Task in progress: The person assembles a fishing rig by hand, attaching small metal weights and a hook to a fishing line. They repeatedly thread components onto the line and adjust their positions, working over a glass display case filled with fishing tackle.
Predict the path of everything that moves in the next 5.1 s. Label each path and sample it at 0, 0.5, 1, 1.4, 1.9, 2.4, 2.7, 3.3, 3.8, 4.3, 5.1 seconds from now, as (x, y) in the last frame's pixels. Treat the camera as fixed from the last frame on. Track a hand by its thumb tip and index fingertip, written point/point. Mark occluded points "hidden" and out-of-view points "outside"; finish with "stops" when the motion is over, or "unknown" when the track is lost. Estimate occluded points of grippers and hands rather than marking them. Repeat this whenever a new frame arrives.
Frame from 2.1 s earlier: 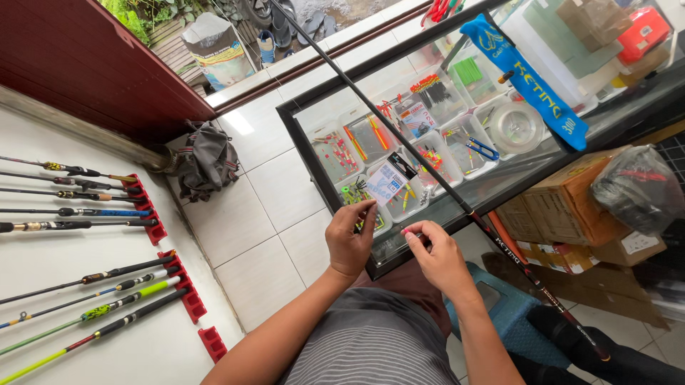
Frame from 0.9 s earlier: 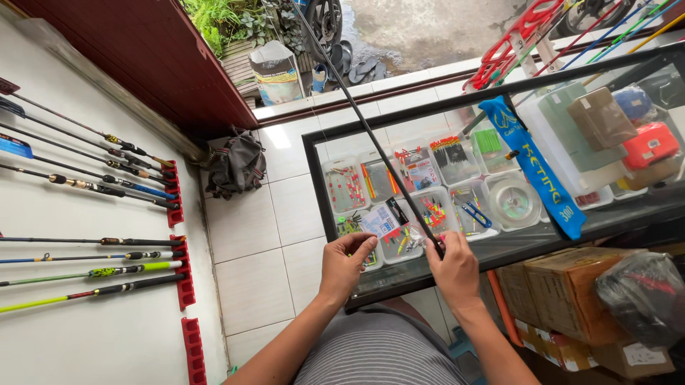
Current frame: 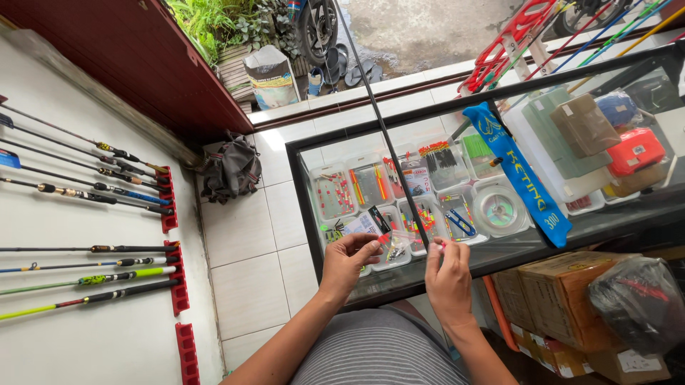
long black fishing rod: (394, 157) (376, 157) stops
pink and yellow fishing float: (442, 246) (403, 249) (396, 253) (395, 253) (394, 253) (393, 254) (389, 254) (381, 253) (384, 263) (377, 266) (331, 108)
left hand: (378, 243)/(380, 239) (377, 243)/(376, 235) (374, 241)/(372, 232) (374, 242)/(372, 231) (374, 241)/(372, 232) (375, 241)/(372, 231) (378, 243)/(374, 231) (379, 244)/(376, 230) (387, 243)/(389, 237) (386, 242)/(392, 247) (338, 108)/(334, 107)
right hand: (434, 246)/(435, 238) (403, 259)/(402, 250) (398, 261)/(397, 254) (395, 261)/(396, 254) (395, 262)/(396, 253) (394, 262)/(395, 254) (390, 261)/(391, 248) (382, 253)/(381, 248) (389, 241)/(387, 242) (393, 246)/(395, 245) (401, 252)/(403, 248)

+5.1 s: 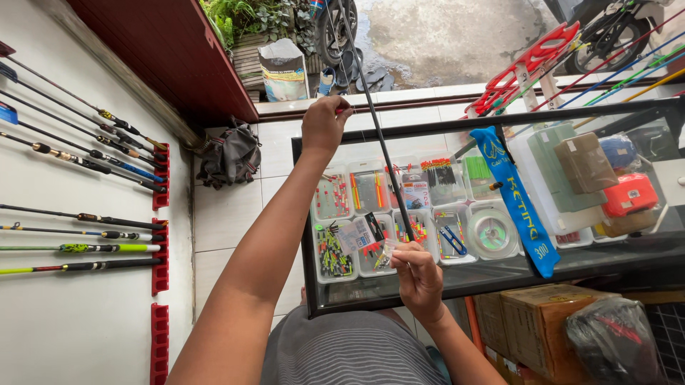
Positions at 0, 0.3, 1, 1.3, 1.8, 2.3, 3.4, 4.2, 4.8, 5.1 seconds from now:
pink and yellow fishing float: (345, 110) (348, 118) (331, 135) stops
thin clear fishing line: (361, 134) (361, 136) (354, 140) (352, 138) (353, 137) (350, 138) stops
left hand: (351, 111)/(347, 110) (345, 128)/(346, 119) (332, 224)/(328, 213) (327, 236)/(326, 224) (342, 247)/(335, 245) (354, 252)/(330, 230) (340, 244)/(338, 238) (343, 249)/(332, 256) stops
right hand: (395, 262)/(397, 258) (390, 252)/(386, 245) (387, 249)/(386, 234) (373, 245)/(373, 230) (360, 237)/(354, 233) (354, 243)/(351, 244) (365, 239)/(362, 228) (351, 248)/(356, 248) (355, 249)/(359, 252) (351, 249)/(355, 247)

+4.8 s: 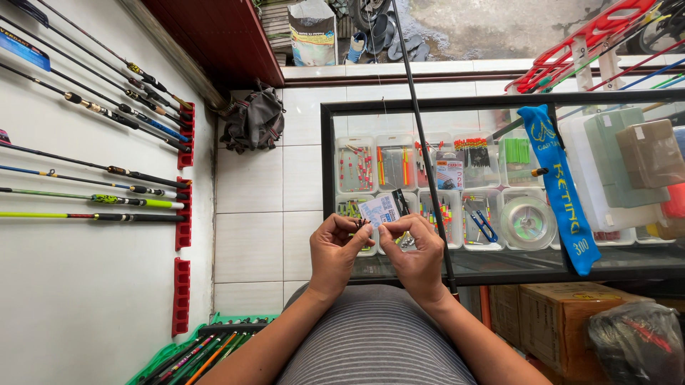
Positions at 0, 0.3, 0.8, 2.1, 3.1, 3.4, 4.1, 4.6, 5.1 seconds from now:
cluster of small black weights: (363, 221) (365, 224) (371, 228) (363, 217) (374, 239) hidden hidden hidden hidden
thin clear fishing line: (385, 108) (384, 108) (370, 109) (366, 109) (382, 107) (385, 107) (374, 108) (356, 109) (358, 108)
left hand: (369, 225)/(358, 232) (371, 228)/(361, 233) (376, 231)/(365, 236) (373, 225)/(357, 213) (377, 246)/(373, 228) (381, 228)/(385, 202) (368, 238)/(371, 233) (363, 244)/(368, 238) (365, 237)/(369, 239)
right hand: (381, 226)/(385, 229) (377, 225)/(382, 224) (381, 220)/(379, 219) (379, 221)/(383, 222) (394, 205)/(400, 209) (388, 216)/(390, 218) (378, 204)/(375, 210) (365, 143)/(366, 145) (366, 136)/(366, 138)

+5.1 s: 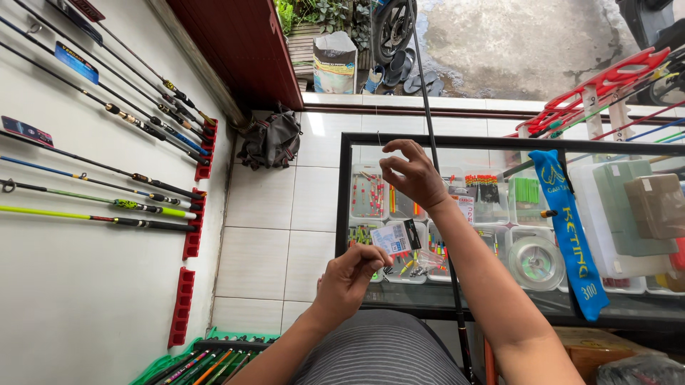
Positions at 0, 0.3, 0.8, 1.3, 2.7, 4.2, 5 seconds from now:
pink and yellow fishing float: (379, 133) (381, 132) (379, 133) (387, 110) (398, 151) (395, 151) (392, 152)
thin clear fishing line: (380, 140) (380, 121) (377, 120) (370, 98) (402, 119) (402, 120) (396, 124)
left hand: (378, 262)/(383, 264) (380, 273)/(381, 276) (388, 278)/(389, 279) (382, 253)/(380, 252) (387, 274)/(382, 253) (387, 267)/(381, 265) (390, 268)/(384, 265)
right hand: (384, 165)/(385, 167) (383, 151)/(384, 153) (399, 158)/(383, 135) (394, 259)/(392, 257) (411, 263)/(409, 263) (399, 268)/(403, 272) (399, 264)/(404, 267)

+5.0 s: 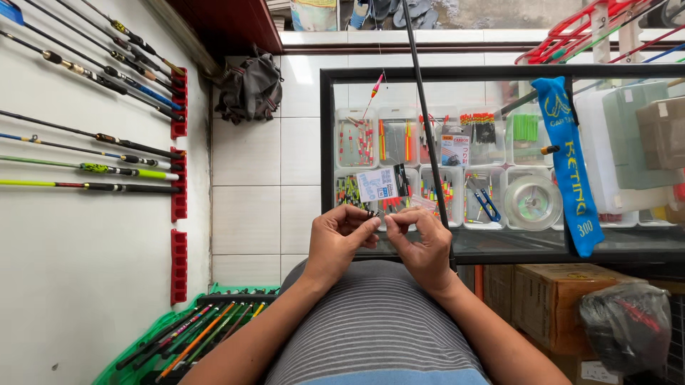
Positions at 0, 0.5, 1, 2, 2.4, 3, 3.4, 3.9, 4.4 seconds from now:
pink and yellow fishing float: (376, 89) (374, 91) (367, 88) (366, 90) (366, 90) (366, 91) (358, 89) stops
thin clear fishing line: (380, 53) (379, 58) (371, 56) (366, 56) (368, 55) (370, 56) (363, 55) stops
right hand: (388, 217)/(393, 219) (385, 217)/(390, 218) (380, 214)/(380, 208) (380, 218)/(386, 223) (382, 219)/(388, 224) (381, 213)/(382, 212) (380, 209)/(378, 208) (401, 198)/(398, 198) (387, 223)/(376, 194)

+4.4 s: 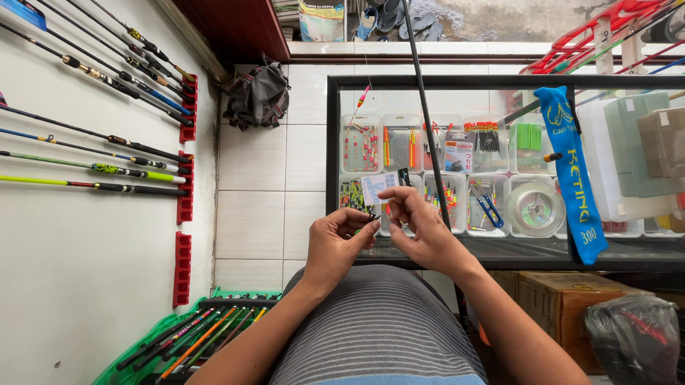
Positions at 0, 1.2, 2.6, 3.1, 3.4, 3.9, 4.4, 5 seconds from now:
left hand: (380, 224)/(373, 220) (374, 209)/(364, 211) (370, 211)/(366, 210) (373, 213)/(368, 209) (377, 215)/(373, 212) (379, 222)/(375, 216) (382, 223)/(377, 216) (376, 217)/(371, 212)
right hand: (391, 226)/(381, 196) (393, 217)/(402, 209) (383, 217)/(389, 222) (382, 217)/(388, 222) (378, 212)/(379, 210) (388, 203)/(384, 204) (388, 204)/(377, 198) (382, 215)/(385, 216)

